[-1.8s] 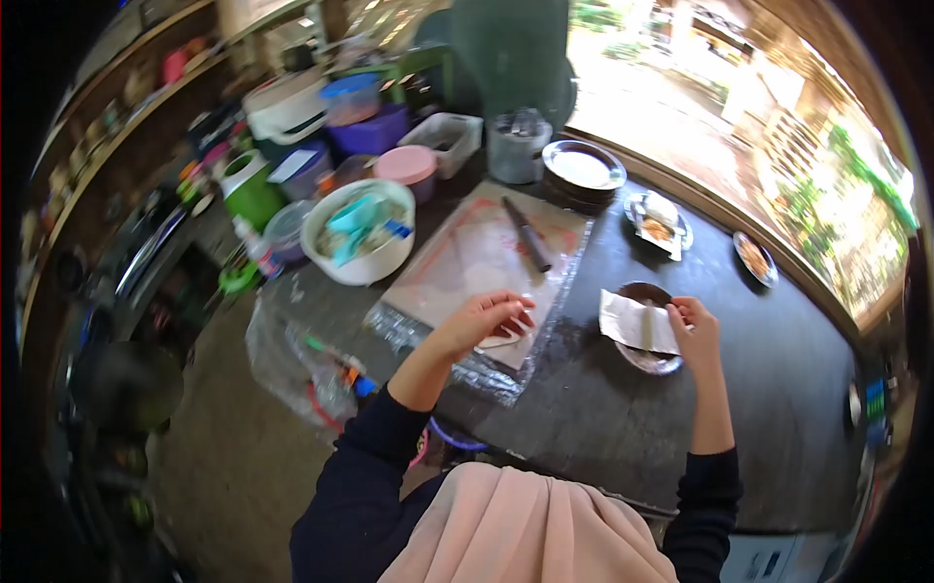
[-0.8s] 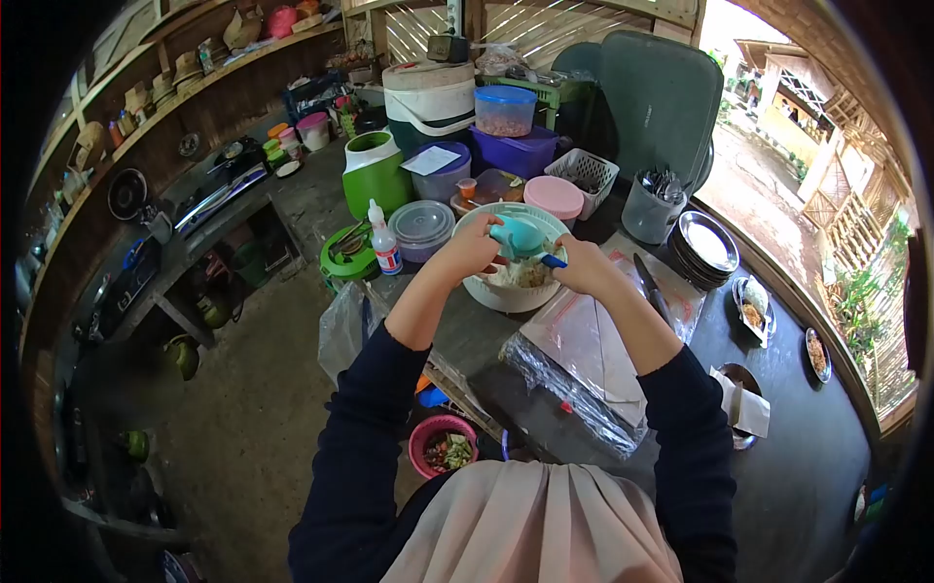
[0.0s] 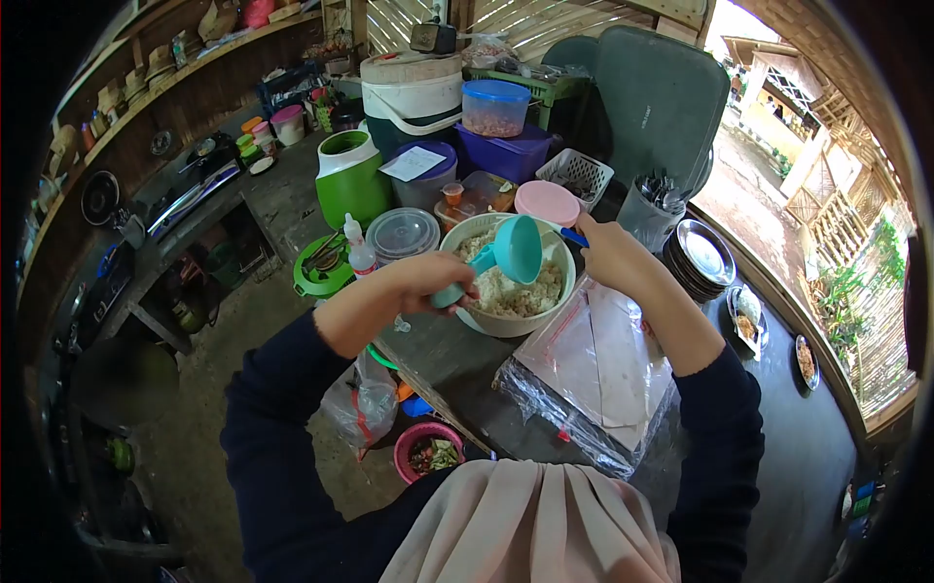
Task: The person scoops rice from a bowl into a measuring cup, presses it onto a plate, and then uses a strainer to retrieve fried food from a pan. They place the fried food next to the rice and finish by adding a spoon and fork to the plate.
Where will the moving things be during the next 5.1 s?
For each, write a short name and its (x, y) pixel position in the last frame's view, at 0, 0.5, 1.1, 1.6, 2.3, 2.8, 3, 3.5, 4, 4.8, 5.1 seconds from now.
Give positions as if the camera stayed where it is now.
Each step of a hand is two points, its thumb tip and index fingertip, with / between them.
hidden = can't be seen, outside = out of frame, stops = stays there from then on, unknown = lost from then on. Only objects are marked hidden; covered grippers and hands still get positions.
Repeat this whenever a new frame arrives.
teal plastic measuring scoop: (506, 255) (470, 253) (478, 254) (470, 250) (454, 236) (475, 231) (495, 245) (496, 243) (469, 254) (461, 248) (457, 238)
white rice paddle with blue handle: (558, 233) (525, 224) (537, 263) (526, 278) (546, 281) (558, 247) (550, 234) (541, 195) (531, 263) (530, 275) (559, 240)
left hand: (471, 285)/(477, 289) (444, 295)/(449, 292) (456, 288)/(461, 298) (451, 282)/(457, 287) (434, 279)/(443, 266) (459, 272)/(457, 245) (479, 285)/(482, 264) (478, 284)/(486, 263) (455, 302)/(461, 288) (443, 297)/(452, 276) (444, 286)/(442, 255)
right hand: (583, 253)/(582, 228) (569, 253)/(555, 235) (566, 271)/(553, 261) (567, 284)/(551, 281) (583, 282)/(569, 284) (617, 258)/(600, 259) (603, 255)/(590, 253) (596, 262)/(591, 231) (562, 287)/(551, 270) (575, 283)/(559, 281) (616, 262)/(602, 257)

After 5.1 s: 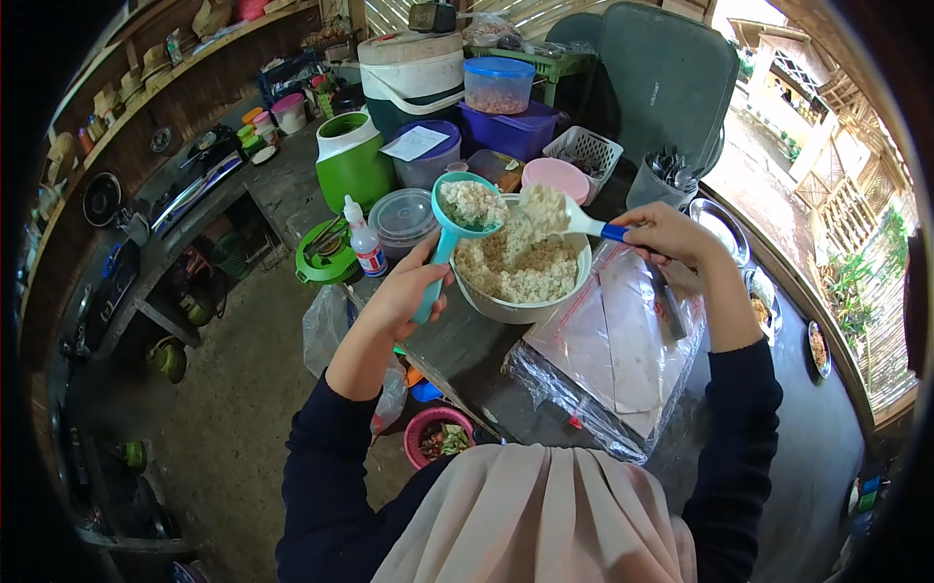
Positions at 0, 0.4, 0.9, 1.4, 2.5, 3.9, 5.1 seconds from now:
teal plastic measuring scoop: (461, 217) (504, 232) (511, 226) (494, 230) (479, 224) (476, 220) (497, 243)
white rice paddle with blue handle: (569, 217) (563, 199) (553, 191) (555, 221) (569, 182) (569, 215) (535, 234)
left hand: (448, 267)/(446, 235) (488, 273)/(491, 251) (493, 272)/(497, 246) (487, 289)/(483, 245) (460, 292)/(456, 245) (453, 279)/(453, 239) (488, 300)/(492, 263)
right hand: (629, 240)/(614, 235) (619, 261)/(605, 228) (608, 273)/(601, 219) (630, 254)/(615, 234) (643, 224)/(634, 214) (631, 243)/(613, 231) (603, 266)/(588, 252)

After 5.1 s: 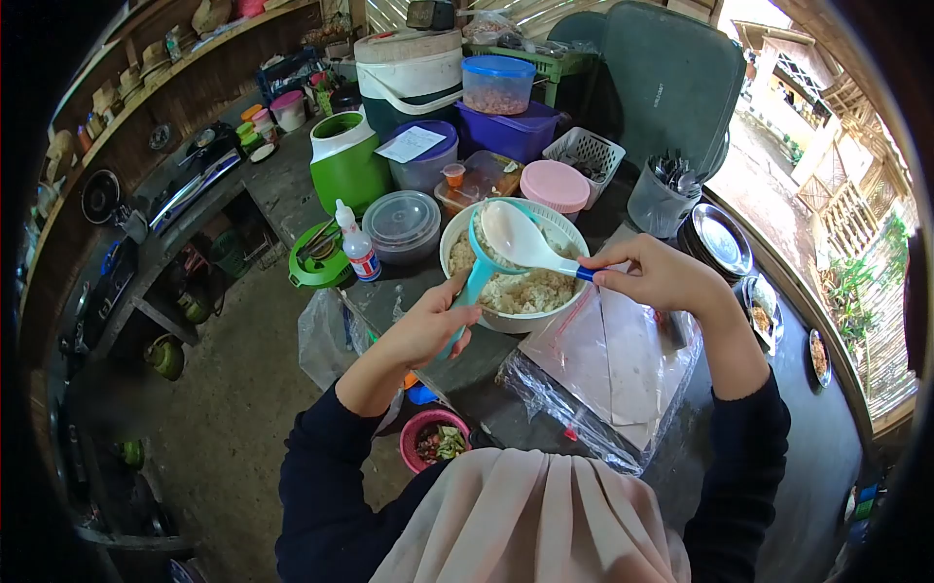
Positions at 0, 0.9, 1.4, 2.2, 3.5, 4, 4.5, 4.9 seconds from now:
teal plastic measuring scoop: (492, 252) (500, 249) (502, 245) (490, 294) (795, 500) (782, 483) (783, 458) (761, 440)
white rice paddle with blue handle: (531, 245) (533, 226) (562, 225) (544, 263) (524, 259) stops
left hand: (481, 313)/(486, 272) (485, 306)/(493, 275) (476, 313)/(484, 277) (469, 383)/(469, 328) (754, 532)/(741, 536) (725, 448)/(714, 436) (717, 438)/(715, 415) (718, 438)/(716, 411)
right hand: (602, 279)/(587, 263) (607, 262)/(593, 246) (634, 262)/(618, 250) (582, 294)/(576, 270) (767, 516)/(761, 499) (766, 508)/(761, 500) (772, 486)/(770, 478) (753, 472)/(771, 452)

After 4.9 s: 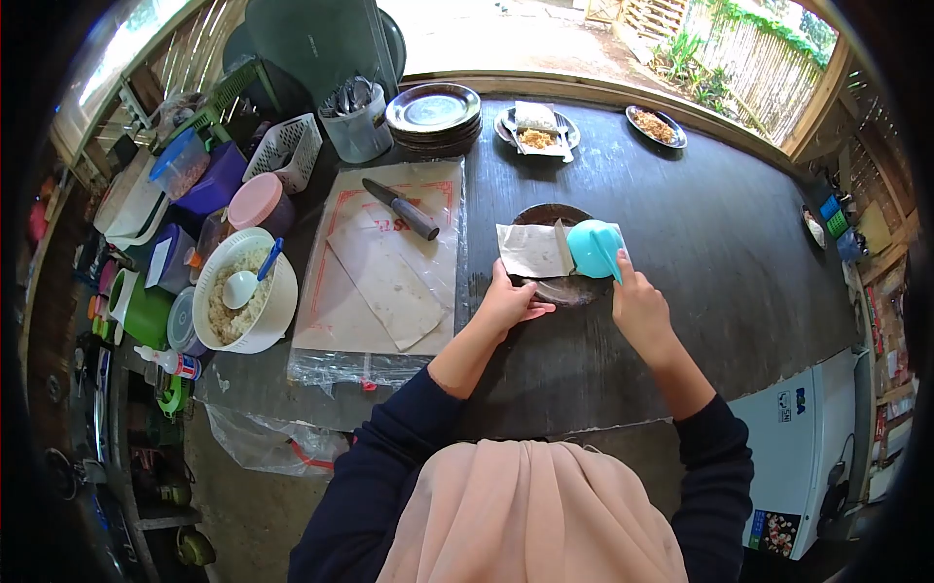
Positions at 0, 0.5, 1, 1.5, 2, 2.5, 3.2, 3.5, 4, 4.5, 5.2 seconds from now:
teal plastic measuring scoop: (597, 251) (585, 248) (575, 250) (604, 231) (628, 223) (636, 220) (499, 199) (314, 237) (233, 286) (224, 294) (223, 290)
folded paper plate liner: (555, 249) (555, 249) (555, 249) (541, 250) (551, 249) (554, 246) (534, 257) stops
left hand: (535, 286)/(518, 261) (535, 284)/(520, 267) (544, 292)/(541, 300) (532, 251)/(536, 239) (556, 249)/(554, 241) (555, 248)/(553, 240) (416, 270)/(427, 243) (290, 331)/(299, 300) (222, 392)/(225, 367) (215, 435)/(216, 412) outside/(252, 580)
right hand: (617, 288)/(623, 254) (603, 287)/(611, 253) (600, 286)/(606, 251) (627, 267)/(637, 238) (642, 260)/(644, 243) (651, 258)/(648, 246) (536, 260)/(536, 238) (354, 284)/(356, 261) (238, 301)/(240, 282) (230, 319)/(236, 304) (270, 547)/(262, 540)

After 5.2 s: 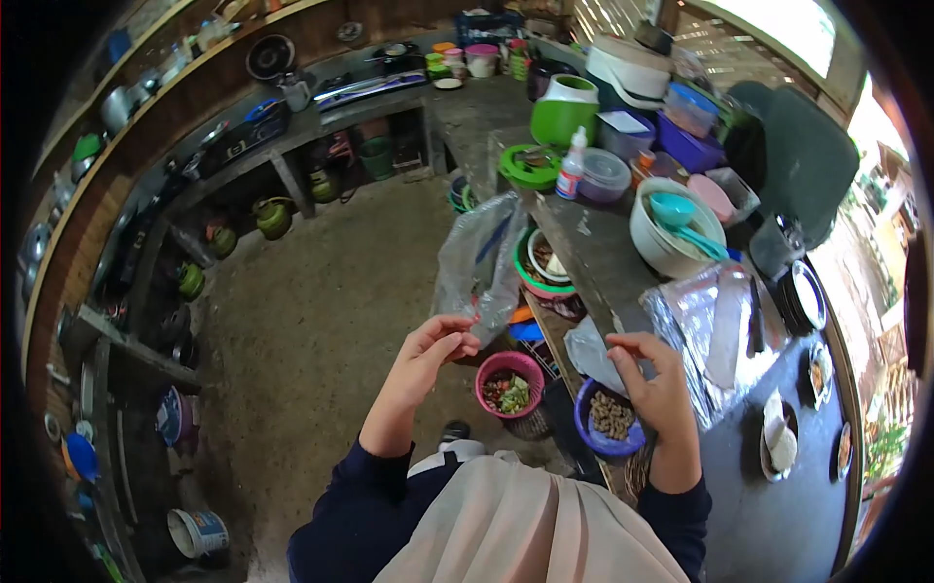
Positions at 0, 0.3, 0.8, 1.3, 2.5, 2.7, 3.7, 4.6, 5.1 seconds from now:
wire mesh strainer with fried food: hidden hidden (393, 49) (393, 49) (393, 49) (393, 49) (389, 24) (388, 33) (384, 38)
long metal spatula: hidden hidden hidden (376, 59) (376, 59) (376, 59) (380, 43) (375, 38) (370, 25)
left hand: (459, 336)/(472, 324) (336, 285)/(348, 276) (267, 211)/(275, 207) (316, 129)/(323, 128) (353, 60)/(356, 60) (365, 51)/(368, 51) (375, 56)/(370, 55) (374, 61)/(372, 63) (376, 52)/(377, 53)
right hand: (622, 352)/(618, 341) (462, 263)/(457, 253) (336, 171)/(335, 166) (368, 105)/(367, 105) (397, 46)/(397, 45) (412, 46)/(414, 45) (405, 32)/(407, 32) (403, 37)/(407, 38) (400, 42)/(403, 43)

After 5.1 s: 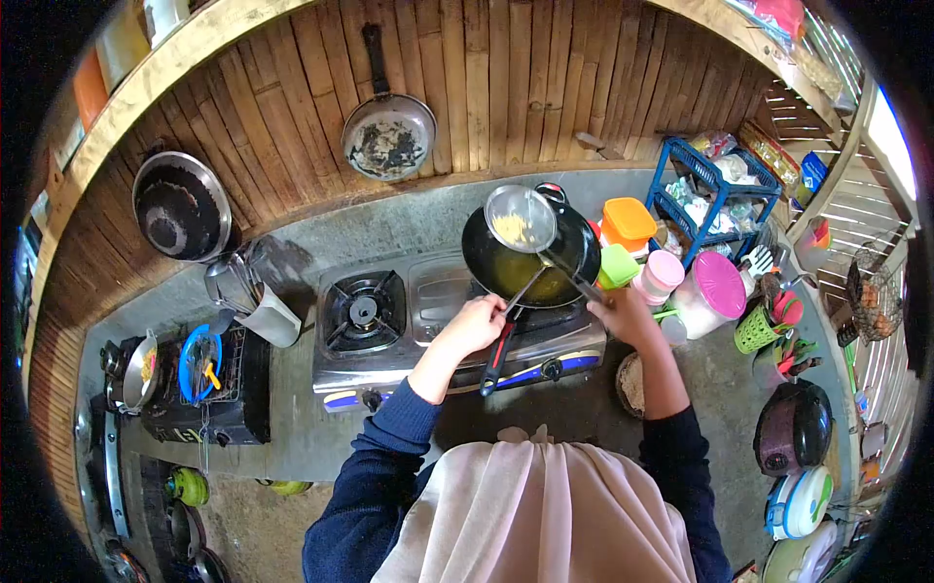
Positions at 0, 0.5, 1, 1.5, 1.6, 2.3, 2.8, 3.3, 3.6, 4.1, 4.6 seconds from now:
wire mesh strainer with fried food: (521, 219) (519, 227) (512, 239) (504, 229) (500, 232) (504, 230) (517, 231) (508, 231) stops
long metal spatula: (524, 289) (528, 313) (528, 313) (528, 313) (528, 313) (536, 283) (576, 267) (566, 264) (569, 242) (564, 232) (580, 265)
left hand: (501, 315)/(501, 308) (555, 348)/(559, 352) (562, 311)/(571, 315) (522, 295)/(531, 299) (509, 297)/(515, 298) (480, 291)/(486, 292) (492, 289)/(497, 291) (484, 292)/(490, 293) (476, 295)/(484, 294) stops
right hand: (596, 306)/(605, 308) (587, 314)/(605, 320) (578, 324)/(587, 330) (537, 333)/(530, 325) (540, 316)/(535, 319) (534, 294)/(530, 301) (614, 294)/(602, 284) (588, 330)/(578, 315) (590, 321)/(579, 305) (595, 297)/(590, 306) (609, 301)/(612, 307)

